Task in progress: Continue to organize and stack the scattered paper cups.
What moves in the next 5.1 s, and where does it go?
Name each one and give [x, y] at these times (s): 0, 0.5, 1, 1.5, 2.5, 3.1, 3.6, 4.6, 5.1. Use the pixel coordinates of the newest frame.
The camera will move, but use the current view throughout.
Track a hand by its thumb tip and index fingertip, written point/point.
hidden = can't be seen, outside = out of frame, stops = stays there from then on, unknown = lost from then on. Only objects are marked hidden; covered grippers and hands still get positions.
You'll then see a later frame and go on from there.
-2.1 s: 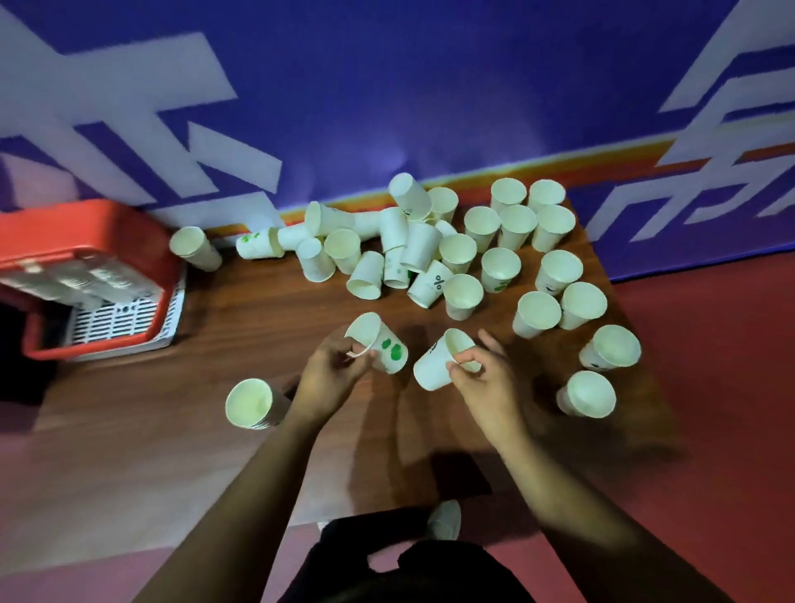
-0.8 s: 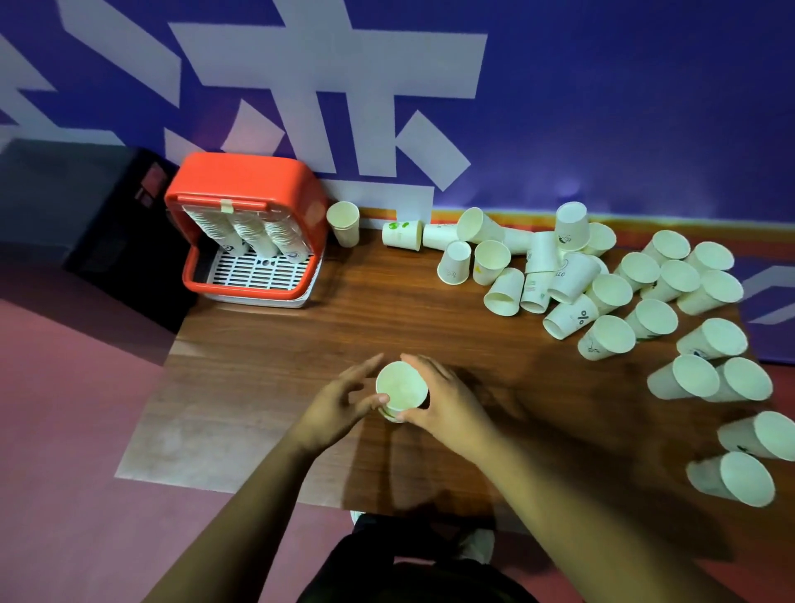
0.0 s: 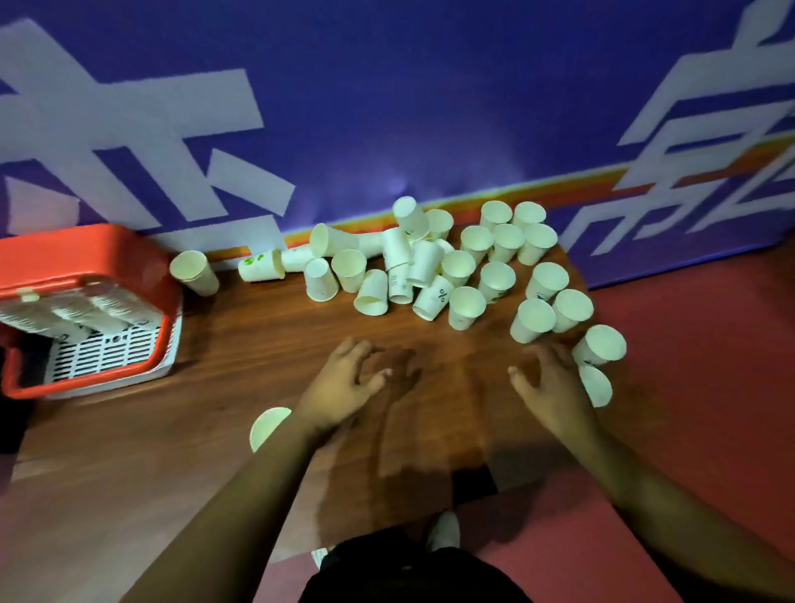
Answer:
white paper cup: [595, 387] [580, 389] [575, 395] [574, 376] [344, 364] [275, 417] [269, 431] hidden hidden
white paper cup: [532, 321] [532, 321] [538, 323] [517, 312] [271, 421] hidden hidden hidden hidden
white paper cup: [373, 292] [373, 292] [373, 292] [373, 292] [373, 292] [373, 292] [373, 292] [376, 289] [357, 296]
white paper cup with line drawing: [466, 307] [466, 307] [466, 307] [466, 307] [466, 307] [466, 307] [466, 307] [463, 309] [432, 322]
left hand: [389, 371]/[386, 353] [534, 352]/[514, 313] [550, 343]/[527, 295] [537, 326]/[523, 298] [282, 442]/[261, 399] [250, 442]/[246, 394] [254, 432]/[261, 399] [384, 293]/[356, 291] [364, 294]/[337, 291]
right hand: [508, 371]/[523, 353] [562, 401]/[604, 373] [569, 403]/[590, 381] [566, 380]/[586, 358] [333, 376]/[351, 341] [266, 440]/[278, 389] [276, 450]/[309, 391] [468, 317]/[469, 314] [438, 332]/[441, 328]

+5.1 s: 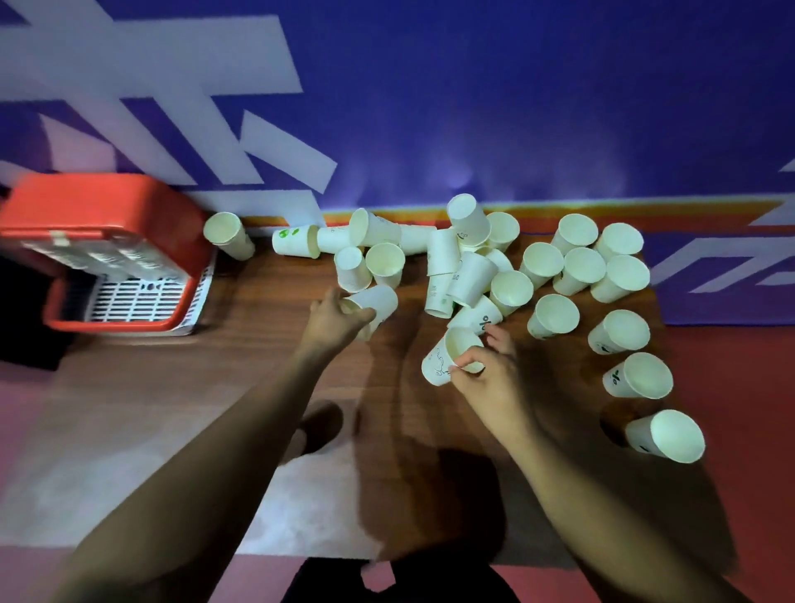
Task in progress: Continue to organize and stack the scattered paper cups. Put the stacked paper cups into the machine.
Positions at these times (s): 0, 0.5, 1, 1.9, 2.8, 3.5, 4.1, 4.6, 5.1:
stack of white paper cups: [293, 444] [293, 444] [293, 444] [281, 434] [349, 410] [331, 432] [241, 414] [112, 377] [26, 307]
white paper cup: [371, 306] [193, 382] [160, 425] hidden hidden hidden hidden hidden hidden
white paper cup with line drawing: [451, 356] [245, 423] [251, 450] hidden hidden hidden hidden hidden hidden
paper cup with percent sign: [476, 317] [476, 317] [476, 317] [476, 317] [471, 320] [417, 368] [257, 351] [126, 342] hidden
left hand: [376, 310]/[351, 295] [178, 379]/[162, 367] [134, 441]/[133, 394] [256, 419]/[251, 385] [362, 381]/[364, 375] [362, 423]/[339, 389] [251, 423]/[248, 367] [105, 381]/[113, 336] [0, 312]/[4, 276]
right hand: [452, 374]/[457, 371] [229, 458]/[242, 385] [225, 489]/[249, 413] [289, 435]/[280, 416] [468, 311]/[477, 326] [417, 382]/[420, 381] [258, 348]/[260, 330] [113, 339]/[133, 332] [24, 330]/[40, 294]

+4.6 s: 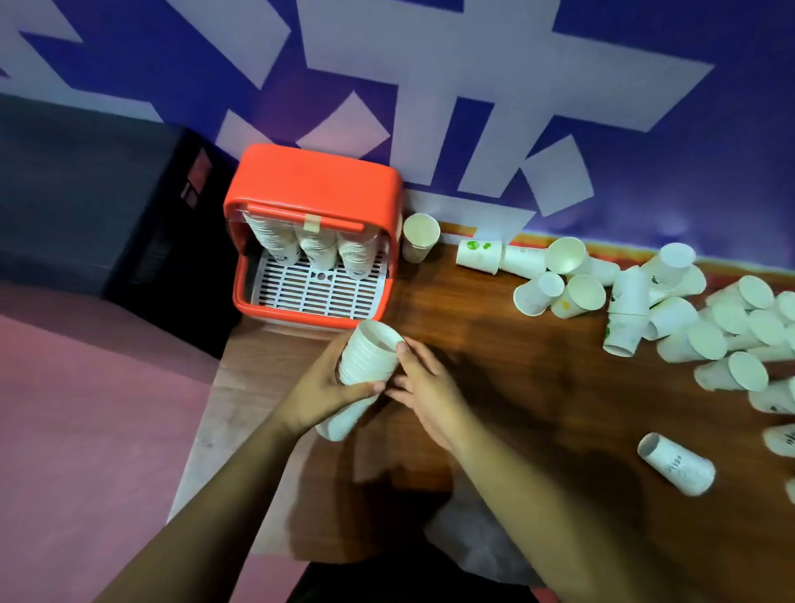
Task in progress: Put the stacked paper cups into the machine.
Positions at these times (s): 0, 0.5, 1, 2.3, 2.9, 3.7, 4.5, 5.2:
stack of white paper cups: [359, 379] [277, 290] [257, 252] [263, 264] stops
paper cup with HELLO print: [677, 464] [677, 464] [677, 464] [677, 464] [677, 464] [580, 461] [582, 403] [582, 403]
left hand: [382, 387]/[371, 336] [282, 298]/[267, 255] [256, 277]/[241, 235] [261, 318]/[251, 300] [484, 469]/[477, 443] [589, 504]/[571, 456] [535, 391]/[539, 364] [558, 296]/[533, 274]
right hand: [395, 344]/[392, 336] [291, 319]/[299, 280] [262, 285]/[276, 244] [335, 308]/[342, 287] [565, 476]/[572, 482] [621, 472]/[606, 462] [604, 421]/[606, 397] [612, 344]/[625, 347]

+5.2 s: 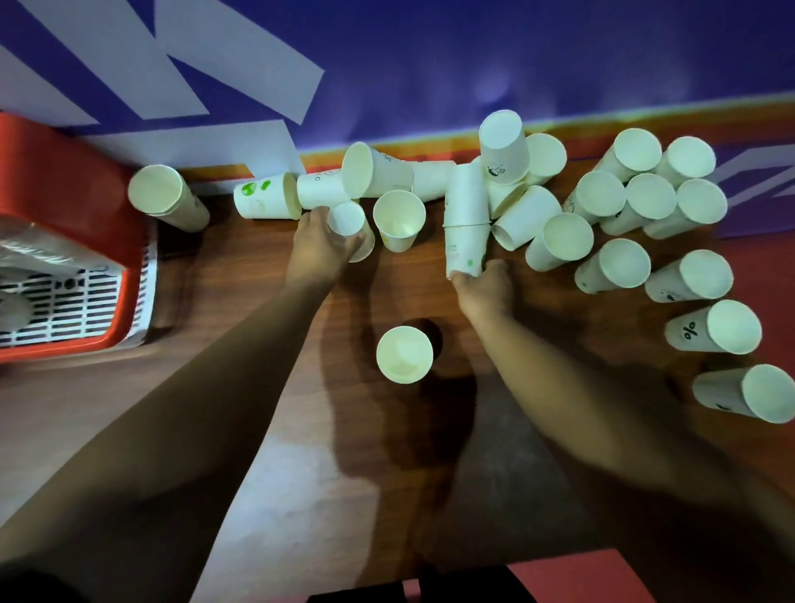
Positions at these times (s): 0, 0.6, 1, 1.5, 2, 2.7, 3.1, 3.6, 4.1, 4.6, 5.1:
white paper cup with small drawing: [350, 230] [344, 297] [371, 364] [310, 354] [346, 353] [405, 353] [401, 373] hidden hidden hidden hidden
paper cup with green print: [465, 251] [457, 304] [454, 367] [421, 348] [397, 377] hidden hidden hidden hidden hidden hidden
white paper cup with dark logo: [466, 195] [466, 195] [466, 195] [466, 195] [466, 195] [466, 195] [466, 195] [441, 275] [473, 280] [411, 313] [402, 366]
paper cup with green leaves: [614, 266] [614, 266] [614, 266] [614, 266] [614, 266] [614, 266] [614, 266] [614, 266] [614, 266] [613, 271] [546, 338]
left hand: [364, 230]/[334, 208] [308, 307]/[302, 304] [352, 389]/[348, 356] [285, 384]/[290, 372] [326, 380]/[327, 365] [392, 370]/[390, 319] [388, 351]/[380, 328] [450, 292]/[436, 270] [489, 326]/[479, 252] [441, 347]/[411, 289] [430, 410]/[396, 346]
right hand: [455, 272]/[479, 270] [462, 340]/[485, 298] [439, 393]/[461, 298] [410, 366]/[439, 292] [392, 360]/[421, 308] [396, 390]/[413, 316] [424, 360]/[438, 317] [477, 259]/[458, 275] [569, 276]/[545, 280] [619, 291]/[621, 282] [560, 359]/[576, 358]

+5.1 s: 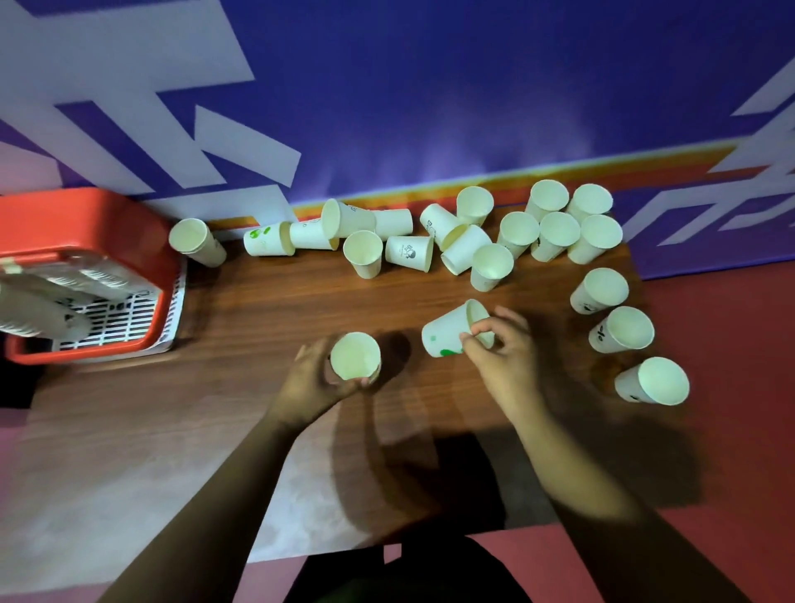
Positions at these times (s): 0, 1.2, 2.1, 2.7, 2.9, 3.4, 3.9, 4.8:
paper cup with green leaves: [457, 329] [357, 367] hidden hidden hidden hidden hidden hidden
white paper cup: [364, 252] [364, 252] [329, 262] [346, 356] [352, 364] hidden hidden hidden
paper cup with cartoon print: [410, 252] [410, 252] [401, 266] [401, 308] [382, 328] [348, 368] hidden hidden
white paper cup with round print: [313, 235] [313, 235] [313, 235] [313, 235] [313, 235] [313, 235] [289, 300] [327, 359]
white paper cup with black emblem: [348, 220] [348, 220] [348, 220] [348, 220] [348, 220] [348, 220] [348, 220] [417, 322]
left hand: [366, 381]/[349, 340] [334, 311]/[326, 293] [338, 275]/[319, 245] [349, 379]/[340, 340] [354, 391]/[345, 343] [277, 313]/[268, 289] [294, 318]/[302, 279] [336, 381]/[320, 345]
right hand: [460, 341]/[467, 338] [412, 298]/[429, 286] [407, 276]/[412, 285] [412, 308]/[417, 302] [385, 333]/[408, 294] [336, 391]/[345, 329] [390, 309]/[423, 301] [415, 330]/[437, 310]

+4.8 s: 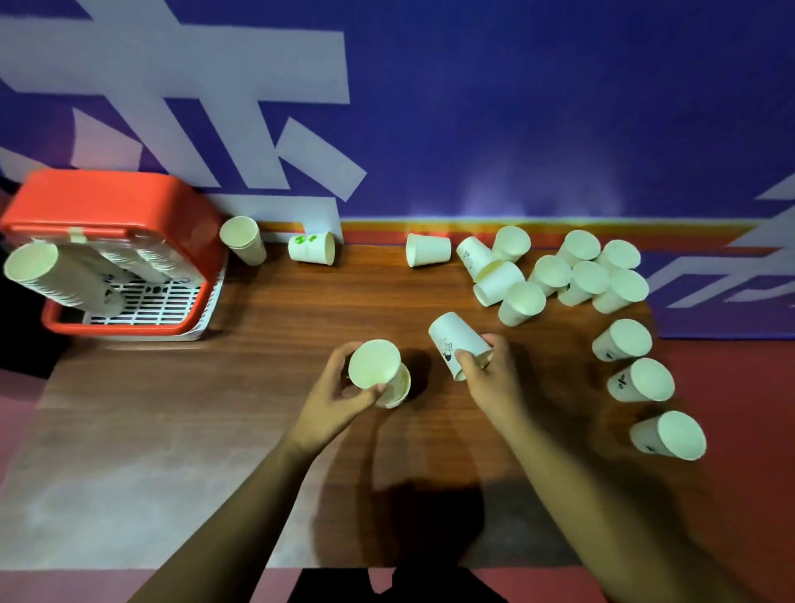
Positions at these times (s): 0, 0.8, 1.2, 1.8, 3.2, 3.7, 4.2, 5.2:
white paper cup with round print: [376, 367] [385, 385] hidden hidden hidden hidden hidden hidden
white paper cup with black emblem: [460, 344] [401, 375] [368, 382] hidden hidden hidden hidden hidden
white paper cup: [522, 303] [522, 303] [522, 303] [522, 303] [475, 301] [393, 358] [386, 389] hidden
white paper cup with lettering: [549, 275] [549, 275] [549, 275] [549, 275] [556, 300] [487, 337] [432, 376] [384, 400]
left hand: [385, 390]/[369, 352] [362, 385]/[363, 358] [372, 403]/[378, 365] [486, 321]/[478, 298] [491, 303]/[461, 270] [402, 380]/[396, 330] [384, 419]/[377, 353] [385, 384]/[381, 359]
right hand: [460, 352]/[481, 336] [392, 396]/[414, 325] [372, 421]/[395, 351] [548, 328]/[561, 321] [558, 301]/[560, 304] [503, 333]/[505, 338] [426, 387]/[461, 338] [451, 408]/[475, 372]

